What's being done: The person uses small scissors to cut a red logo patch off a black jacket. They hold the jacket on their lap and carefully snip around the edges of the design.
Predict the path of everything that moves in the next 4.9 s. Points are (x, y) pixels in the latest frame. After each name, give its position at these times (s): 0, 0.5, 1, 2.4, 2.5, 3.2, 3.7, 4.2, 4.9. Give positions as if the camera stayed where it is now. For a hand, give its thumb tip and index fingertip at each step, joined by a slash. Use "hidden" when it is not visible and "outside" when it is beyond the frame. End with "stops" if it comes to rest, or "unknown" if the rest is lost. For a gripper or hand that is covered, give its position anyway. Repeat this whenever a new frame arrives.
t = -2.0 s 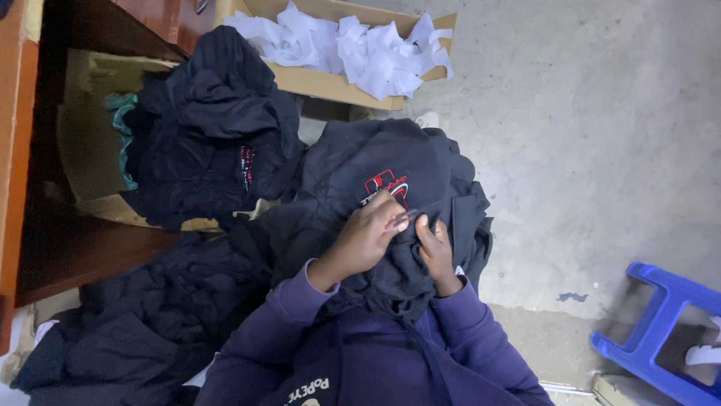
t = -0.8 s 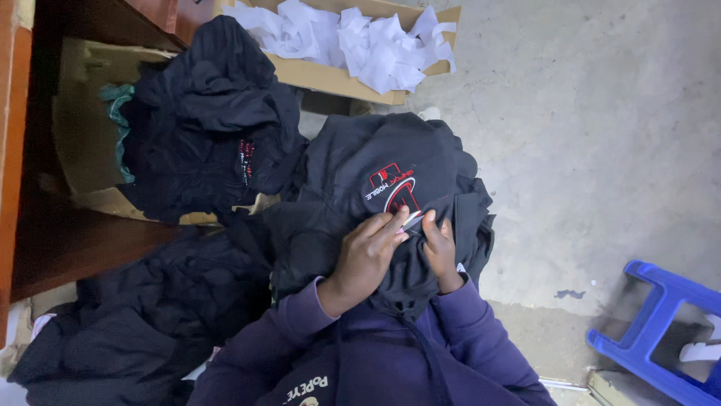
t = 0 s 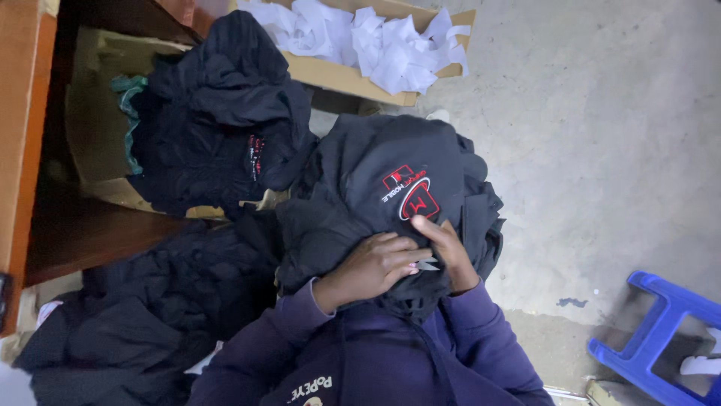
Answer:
small thread snips with pink handle: (424, 263) (400, 210) (404, 216) (401, 203) (403, 204) (394, 196) (394, 201) (388, 202) (401, 195)
left hand: (420, 275)/(430, 261) (397, 227)/(408, 209) (400, 228)/(409, 216) (401, 222)/(408, 203) (399, 221)/(406, 203) (389, 212)/(391, 193) (389, 215)/(394, 199) (383, 211)/(387, 204) (397, 209)/(405, 198)
right hand: (418, 220)/(412, 206) (444, 217)/(452, 197) (446, 216)/(454, 200) (436, 240)/(430, 208) (434, 241)/(429, 207) (432, 247)/(428, 214) (430, 244)/(423, 211) (434, 249)/(426, 216) (428, 240)/(433, 209)

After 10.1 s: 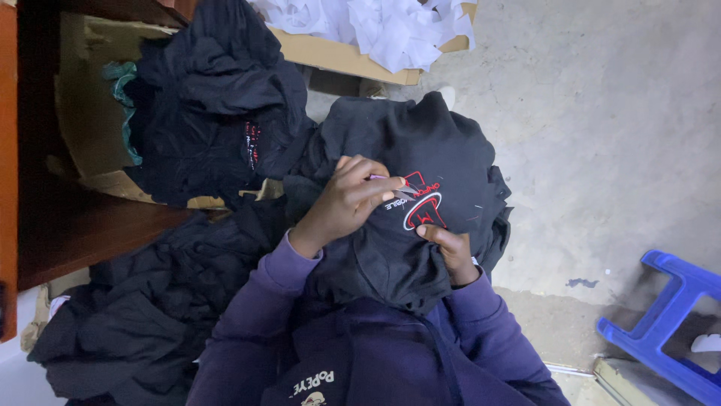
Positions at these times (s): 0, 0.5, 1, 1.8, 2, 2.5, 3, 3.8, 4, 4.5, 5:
left hand: (393, 199)/(406, 189) (390, 197)/(404, 187) (392, 198)/(406, 185) (396, 207)/(401, 187) (400, 210)/(401, 189) (396, 205)/(399, 184) (406, 212)/(410, 192) (391, 209)/(393, 190) (392, 210)/(394, 191) (393, 206)/(393, 189) (390, 204)/(395, 184)

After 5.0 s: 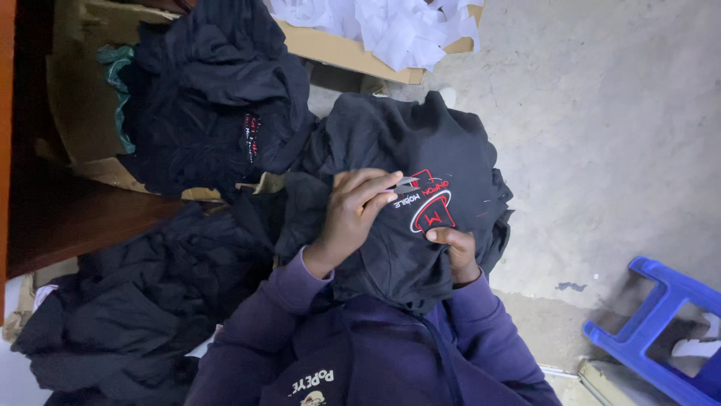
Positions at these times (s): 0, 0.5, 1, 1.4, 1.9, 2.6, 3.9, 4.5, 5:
small thread snips with pink handle: (402, 184) (398, 180) (410, 167) (417, 171) (425, 182) (426, 187) (431, 177) (427, 174) (429, 197)
left hand: (398, 201)/(404, 181) (392, 192)/(405, 186) (402, 182)/(413, 164) (410, 182)/(421, 172) (417, 201)/(429, 182) (417, 202)/(428, 189) (423, 193)/(433, 176) (414, 188)/(419, 169) (404, 232)/(405, 225)
right hand: (439, 235)/(440, 200) (434, 237)/(435, 200) (432, 222)/(441, 199) (430, 225)/(437, 202) (429, 221)/(438, 194) (430, 220)/(437, 194) (432, 226)/(444, 194) (438, 223)/(452, 188) (476, 223)/(478, 201)

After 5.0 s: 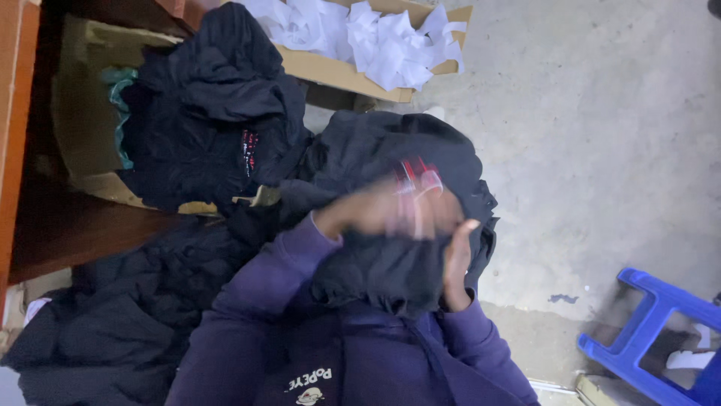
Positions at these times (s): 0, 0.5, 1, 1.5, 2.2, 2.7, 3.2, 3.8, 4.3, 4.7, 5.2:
small thread snips with pink handle: (415, 205) (332, 130) hidden hidden (397, 335) hidden hidden (383, 227) (381, 230) (384, 224) (387, 234)
black garment with red logo: (394, 209) (393, 217) (415, 227) (392, 212) (495, 237) (495, 237) hidden hidden hidden hidden hidden
black garment with red logo: (234, 79) (234, 79) (234, 79) (230, 97) (367, 208) (372, 207) (391, 201) stops
left hand: (393, 238)/(393, 231) (335, 148)/(326, 115) (286, 228)/(315, 241) (175, 93)/(187, 95) (384, 330)/(400, 329) (378, 311)/(400, 316) (373, 259)/(363, 219) (372, 239)/(383, 227) (375, 241)/(381, 236) (383, 238)/(384, 222) (382, 248)/(386, 233)
right hand: (462, 234)/(463, 214) (461, 254)/(465, 235) (524, 226)/(525, 214) (410, 242)/(407, 211) (449, 203)/(432, 193) (425, 241)/(427, 226) (415, 261)/(408, 240) (432, 256)/(419, 231) (433, 252)/(420, 228) (424, 267)/(418, 231) (429, 255)/(423, 226)

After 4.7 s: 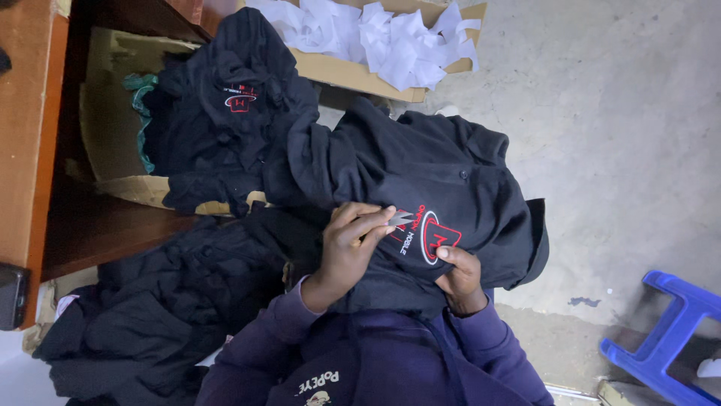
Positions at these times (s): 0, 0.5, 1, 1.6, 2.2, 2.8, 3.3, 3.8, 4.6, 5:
small thread snips with pink handle: (395, 219) (398, 228) (395, 240) (397, 236) (398, 229) (397, 233) (407, 224) (410, 226) stops
left hand: (394, 233)/(396, 217) (393, 243)/(397, 227) (391, 250)/(397, 248) (389, 248)/(398, 242) (393, 245)/(402, 234) (393, 241)/(397, 237) (399, 236)/(406, 227) (407, 243)/(408, 227) (412, 245)/(413, 230) (411, 245)/(414, 236)
right hand: (437, 262)/(430, 225) (442, 250)/(435, 220) (449, 238)/(435, 222) (452, 240)/(437, 222) (454, 241)/(440, 221) (451, 240)/(439, 220) (439, 252)/(442, 224) (436, 253)/(442, 230) (431, 253)/(440, 230) (430, 259)/(437, 234)

